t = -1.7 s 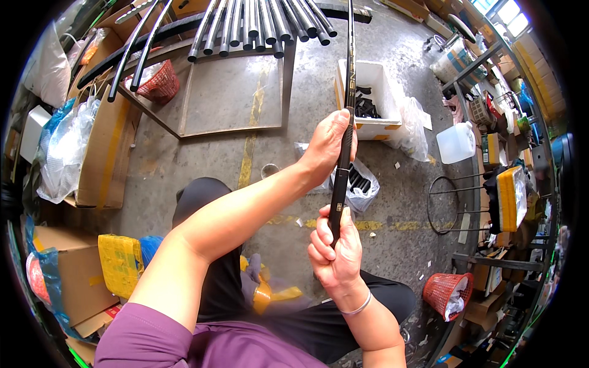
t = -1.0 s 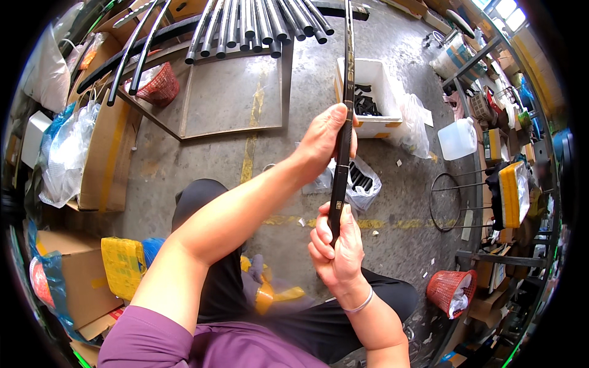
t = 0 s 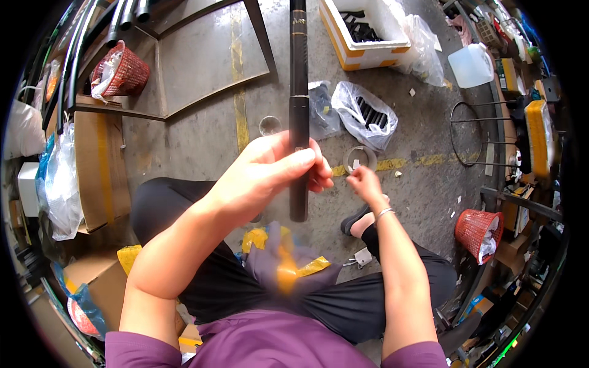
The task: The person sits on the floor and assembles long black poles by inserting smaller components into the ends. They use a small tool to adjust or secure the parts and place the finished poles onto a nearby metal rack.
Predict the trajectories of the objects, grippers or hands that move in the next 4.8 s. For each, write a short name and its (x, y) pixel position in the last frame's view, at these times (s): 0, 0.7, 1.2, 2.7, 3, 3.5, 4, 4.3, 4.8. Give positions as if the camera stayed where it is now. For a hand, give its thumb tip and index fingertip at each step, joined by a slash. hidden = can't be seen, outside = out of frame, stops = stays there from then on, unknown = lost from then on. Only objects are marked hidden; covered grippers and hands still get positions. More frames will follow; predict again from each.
black pole with gold lettering: (299, 97) (283, 89) (302, 64) stops
small white scrap: hidden (309, 172) (357, 146) (303, 129) stops
left hand: (313, 156)/(320, 160) (321, 170)/(320, 181) (319, 157)/(326, 159) (286, 155)/(314, 170) (290, 155)/(311, 169) (291, 156)/(317, 165) (298, 156)/(314, 165) (294, 156)/(314, 162) (298, 157)/(311, 160)
right hand: (347, 177)/(351, 174) (312, 175)/(316, 173) (358, 149)/(357, 142) (323, 133)/(323, 129) (330, 137)/(324, 129) stops

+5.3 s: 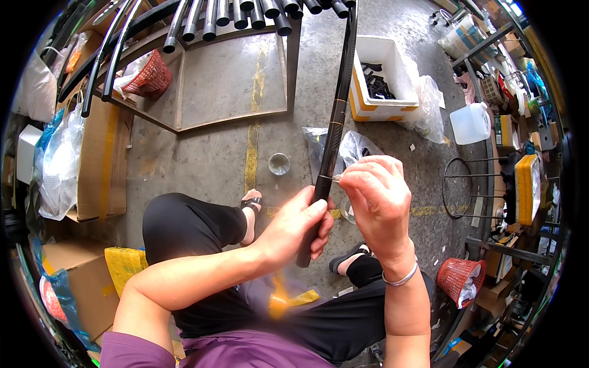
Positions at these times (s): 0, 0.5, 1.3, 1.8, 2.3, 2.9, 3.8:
black pole with gold lettering: (338, 120) (338, 119) (336, 118) (334, 117) (334, 116) (337, 114) (348, 65)
small white scrap: (338, 178) (337, 176) (334, 175) (331, 173) (331, 174) (348, 169) (428, 196)
left hand: (325, 199)/(334, 204) (324, 199)/(331, 203) (323, 198)/(329, 201) (317, 194)/(329, 200) (323, 198)/(324, 197) (330, 202)/(324, 194) (324, 180)/(315, 192)
right hand: (351, 188)/(350, 181) (351, 187)/(349, 181) (348, 185)/(346, 178) (346, 183)/(343, 178) (345, 183)/(342, 176) (356, 178)/(359, 174) (425, 199)/(442, 199)

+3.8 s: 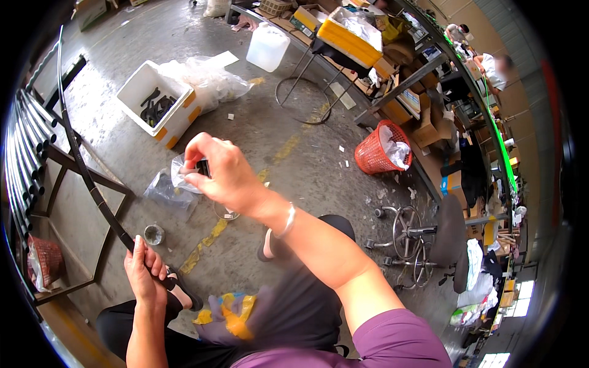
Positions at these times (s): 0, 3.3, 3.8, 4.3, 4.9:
black pole with gold lettering: (78, 161) (264, 260) (257, 251) (254, 242) (246, 248)
left hand: (135, 236)/(141, 247) (391, 337)/(378, 320) (365, 296)/(355, 287) (356, 268)/(349, 263) (353, 291)/(349, 288)
right hand: (188, 175)/(195, 160) (474, 314)/(461, 317) (426, 277)/(416, 281) (376, 265)/(371, 269) (409, 300)/(403, 303)

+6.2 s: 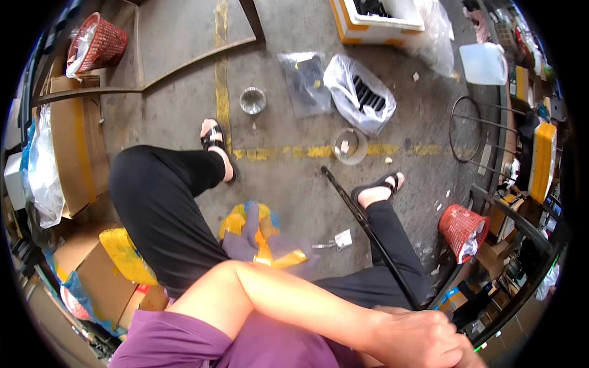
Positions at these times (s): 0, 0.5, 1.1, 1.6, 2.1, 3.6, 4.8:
black pole with gold lettering: (379, 248) (445, 203) (413, 193) (424, 185) (434, 190) (441, 204) (354, 125)
left hand: (427, 363)/(437, 346) (284, 227)/(280, 203) (289, 255)/(285, 243) (319, 274)/(315, 259) (322, 281)/(324, 269) (337, 279)/(335, 268) (310, 227)/(296, 227)

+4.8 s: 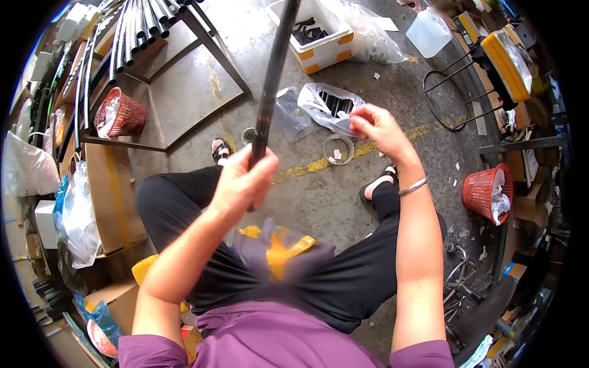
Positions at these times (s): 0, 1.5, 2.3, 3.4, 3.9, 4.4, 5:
black pole with gold lettering: (271, 83) (294, 13) (328, 15) (342, 11) (348, 11) (356, 7) (353, 1)
small white scrap: hidden (340, 107) (320, 65) (320, 70) stops
left hand: (273, 157)/(269, 167) (289, 74)/(291, 84) (298, 72)/(314, 98) (306, 80)/(319, 95) (313, 90)/(322, 90) (309, 89)/(316, 85) (310, 87)/(316, 84)
right hand: (352, 119)/(351, 121) (341, 111)/(347, 106) (325, 70)/(325, 59) (327, 74)/(327, 65) stops

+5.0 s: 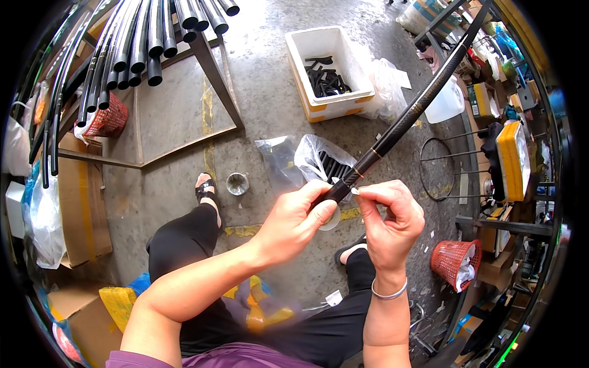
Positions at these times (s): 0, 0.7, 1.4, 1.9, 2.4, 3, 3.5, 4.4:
black pole with gold lettering: (419, 107) (423, 107) (422, 103) (421, 102) (429, 102) (437, 107) (442, 119) outside
small white scrap: (355, 190) (354, 192) (353, 192) (353, 191) (352, 191) (351, 191) (351, 192) (404, 165)
left hand: (334, 204)/(339, 193) (338, 208)/(336, 192) (333, 204)/(337, 193) (335, 209)/(335, 194) (331, 201)/(337, 192) (331, 209)/(331, 194) (329, 208)/(327, 192) (279, 160)/(255, 138)

